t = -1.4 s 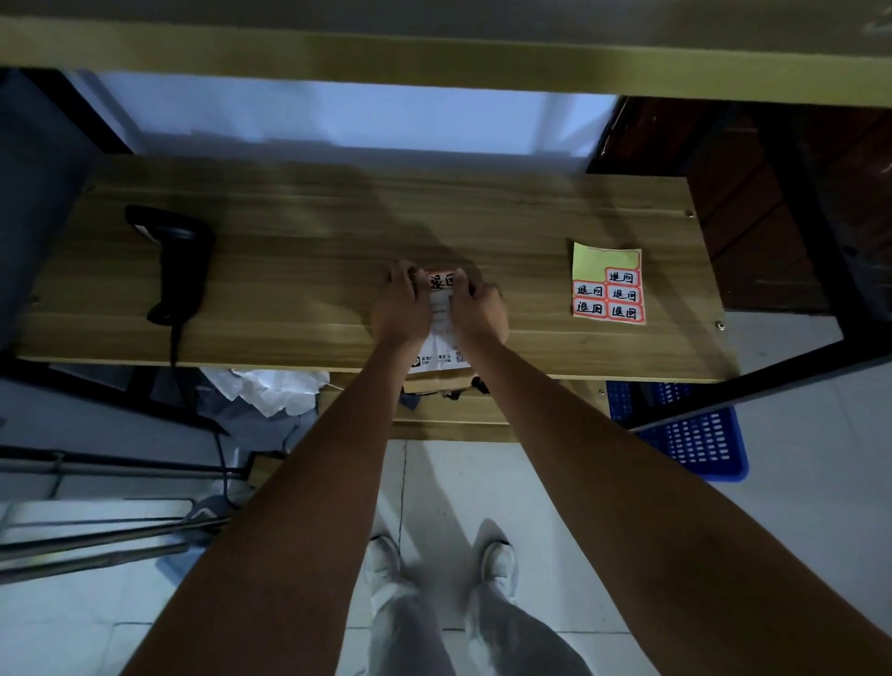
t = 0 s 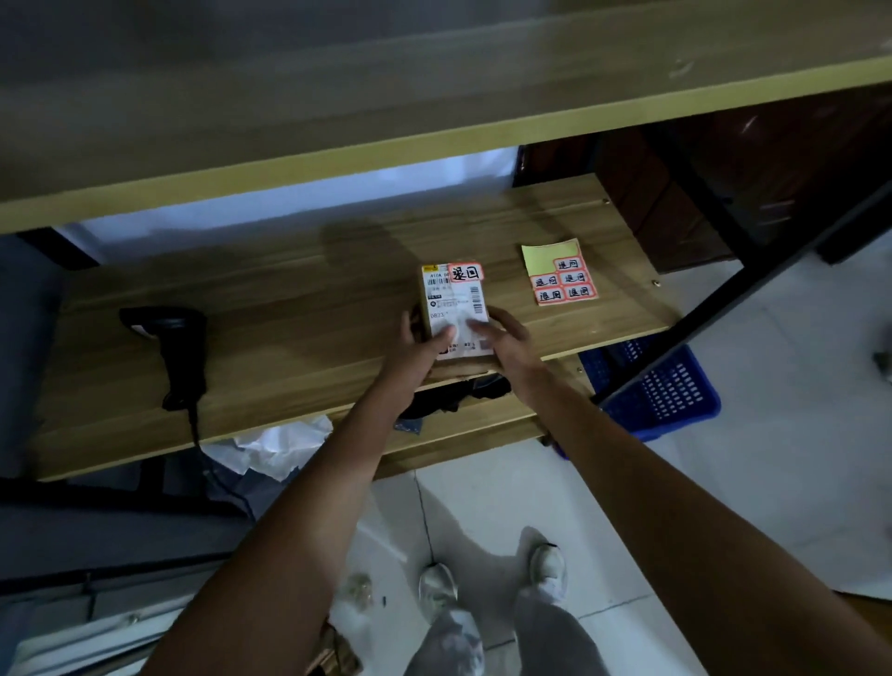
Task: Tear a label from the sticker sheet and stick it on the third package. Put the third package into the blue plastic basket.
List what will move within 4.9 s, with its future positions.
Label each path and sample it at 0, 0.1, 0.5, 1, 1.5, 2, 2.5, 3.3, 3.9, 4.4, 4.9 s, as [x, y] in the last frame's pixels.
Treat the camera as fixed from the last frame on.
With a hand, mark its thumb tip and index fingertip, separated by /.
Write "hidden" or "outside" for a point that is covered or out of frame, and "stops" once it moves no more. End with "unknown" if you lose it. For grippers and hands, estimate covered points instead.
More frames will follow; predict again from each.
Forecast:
small cardboard package with white shipping label and red sticker: [454, 312] [482, 317] [604, 349] [779, 376] [858, 354] [796, 297] [709, 333] [627, 377] [621, 401] [622, 412] [619, 416]
left hand: [464, 325]/[425, 311] [486, 338]/[452, 322] [599, 381]/[581, 356] [780, 406]/[761, 375] [869, 378]/[840, 354] [802, 313]/[783, 301] [712, 344]/[699, 339] [619, 385]/[617, 384] [615, 403]/[612, 400] [622, 406]/[610, 406] [616, 405]/[605, 406]
right hand: [467, 328]/[472, 314] [490, 327]/[494, 314] [613, 365]/[610, 349] [794, 389]/[778, 373] [880, 358]/[864, 349] [818, 298]/[808, 296] [724, 337]/[718, 331] [634, 379]/[631, 374] [628, 397]/[625, 393] [629, 409]/[627, 405] [627, 411]/[626, 402]

